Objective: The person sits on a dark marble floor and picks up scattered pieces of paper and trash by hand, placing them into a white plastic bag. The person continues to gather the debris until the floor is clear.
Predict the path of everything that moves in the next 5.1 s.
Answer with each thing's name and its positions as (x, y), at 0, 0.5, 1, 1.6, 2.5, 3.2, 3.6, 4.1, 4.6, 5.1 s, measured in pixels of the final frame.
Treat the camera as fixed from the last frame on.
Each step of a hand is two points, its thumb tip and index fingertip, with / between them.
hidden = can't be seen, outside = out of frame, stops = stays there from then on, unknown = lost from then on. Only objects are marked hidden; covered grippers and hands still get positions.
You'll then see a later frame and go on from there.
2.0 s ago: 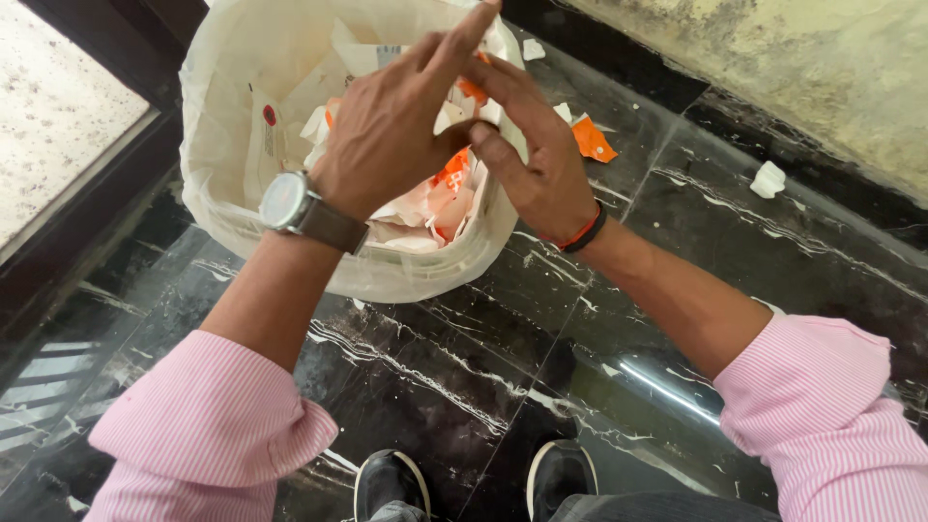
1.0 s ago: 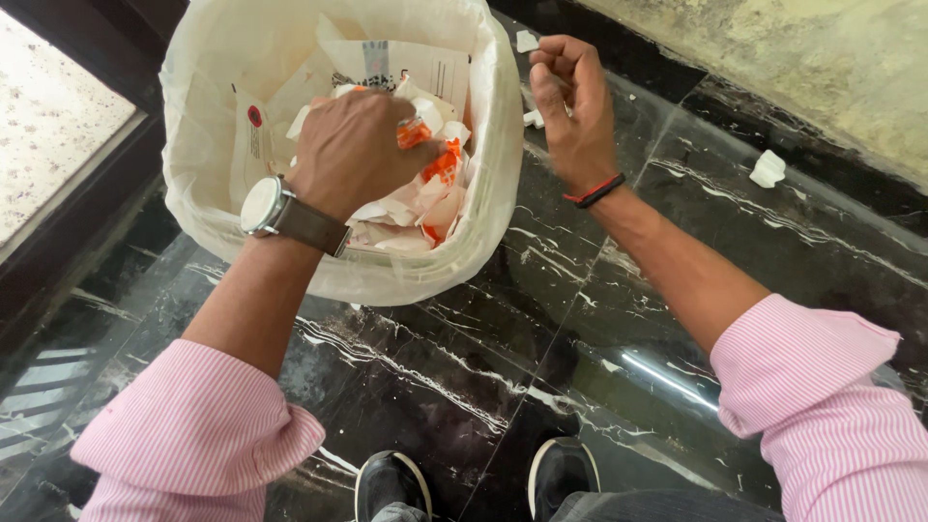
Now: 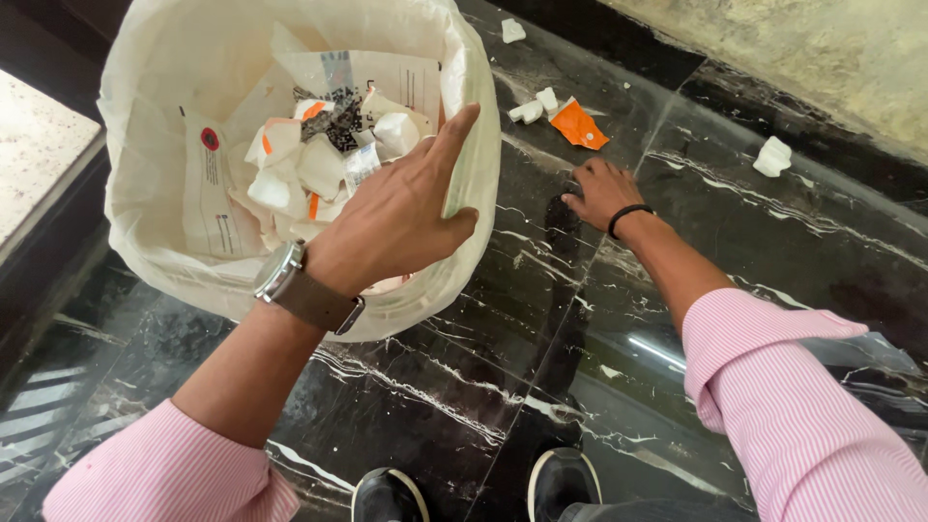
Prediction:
bin lined with white plastic bag: (302, 160) (302, 160) (291, 177) (299, 228) (313, 190) (308, 199) (316, 202) (311, 187) (290, 166) (331, 153)
orange wrapper scrap: (579, 125) (579, 125) (579, 125) (579, 125) (543, 121) (489, 55) (387, 146) (379, 191) stops
white crumpled scrap: (526, 112) (526, 112) (526, 112) (526, 112) (526, 112) (526, 112) (526, 112) (526, 112) (526, 112) (530, 80)
left hand: (466, 219)/(462, 93) (463, 224)/(444, 89) (439, 258)/(437, 133) (425, 366)/(412, 303) (398, 354)/(387, 310) (401, 356)/(376, 317) (402, 350)/(381, 307) (400, 345)/(380, 307) (400, 331)/(379, 296) (406, 304)/(397, 264)
right hand: (566, 199)/(575, 174) (564, 216)/(571, 193) (556, 219)/(560, 196) (557, 229)/(565, 203) (558, 142)/(553, 134) (526, 55)/(485, 44) (377, 155)/(393, 120) (504, 81)/(518, 40) (631, 150)/(654, 125) (511, 97)/(507, 62)

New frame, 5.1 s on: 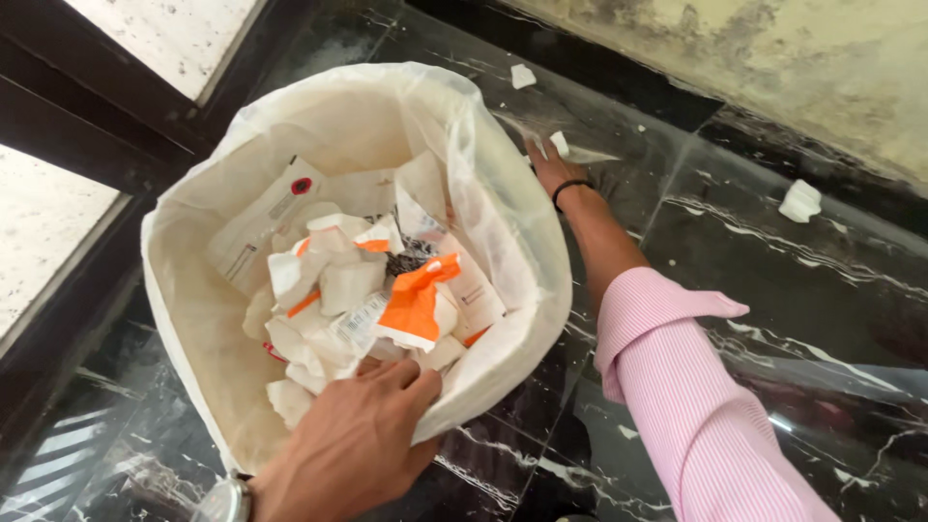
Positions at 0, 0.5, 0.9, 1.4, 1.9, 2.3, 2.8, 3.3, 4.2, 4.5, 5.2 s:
bin lined with white plastic bag: (355, 261) (325, 297) (327, 338) (265, 294) (305, 219) (306, 219) (275, 299) (285, 299) (359, 197) (354, 204) (396, 161)
white crumpled scrap: (548, 157) (564, 141) (457, 148) (408, 165) stops
white squarish scrap: (560, 144) (560, 144) (560, 144) (560, 144) (560, 144) (574, 144) (529, 72) (454, 128) (341, 212) stops
white ridged chunk: (800, 202) (800, 202) (800, 202) (800, 202) (800, 202) (800, 202) (800, 202) (800, 202) (800, 202) (806, 149) (603, 43)
left hand: (433, 445)/(424, 397) (417, 475)/(407, 431) (422, 489)/(407, 444) (374, 418)/(361, 382) (413, 361)/(396, 334) (420, 366)/(409, 334) (390, 435)/(374, 399) (374, 450)/(365, 414) (436, 365)/(428, 339) (453, 385)/(444, 345) (491, 336)/(483, 292)
right hand: (537, 168)/(533, 133) (563, 158)/(574, 135) (463, 246)/(480, 144) (610, 142)/(606, 139) (555, 163)/(566, 125) (565, 176)/(566, 165) (521, 142)/(523, 125) (533, 172)/(522, 161) (797, 158)/(842, 110) (791, 154)/(815, 122) (601, 78)/(638, 4)

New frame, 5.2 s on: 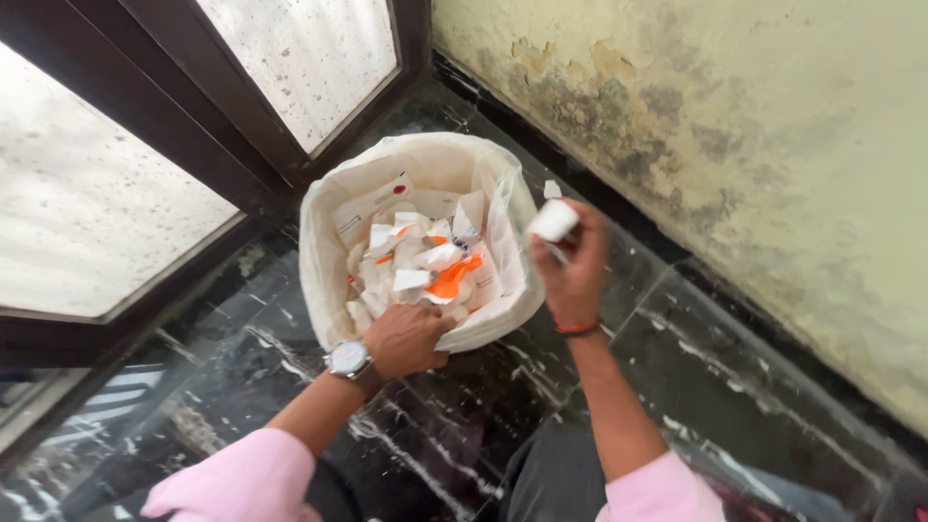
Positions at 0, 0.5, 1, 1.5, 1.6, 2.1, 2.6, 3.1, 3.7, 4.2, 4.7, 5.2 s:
bin lined with white plastic bag: (423, 241) (414, 223) (397, 218) (388, 211) (390, 220) (397, 221) (396, 209) (388, 227) (377, 239) (374, 262) (371, 298) (355, 275)
white ridged chunk: (552, 220) (413, 187) stops
small white scrap: (552, 188) (552, 188) (552, 188) (552, 188) (552, 188) (519, 169) (355, 270) stops
left hand: (442, 358)/(447, 330) (457, 327)/(448, 306) (453, 318)/(441, 301) (441, 312)/(437, 288) (440, 317)/(435, 296) (449, 313)/(439, 297) (447, 323)/(442, 305) (423, 320)/(422, 319) (274, 324)/(288, 339) (290, 377)/(272, 389) (289, 393)/(271, 421) (339, 362)/(309, 359)
right hand: (537, 244)/(570, 212) (466, 227)/(497, 179) (463, 204)/(486, 174) (535, 189)/(555, 170) (525, 190)/(539, 165) (511, 177)/(524, 162) (475, 184)/(506, 150) (477, 227)/(491, 183) (484, 261)/(502, 275) (507, 273)/(521, 263) (488, 315)/(496, 302) (459, 239)/(450, 217)

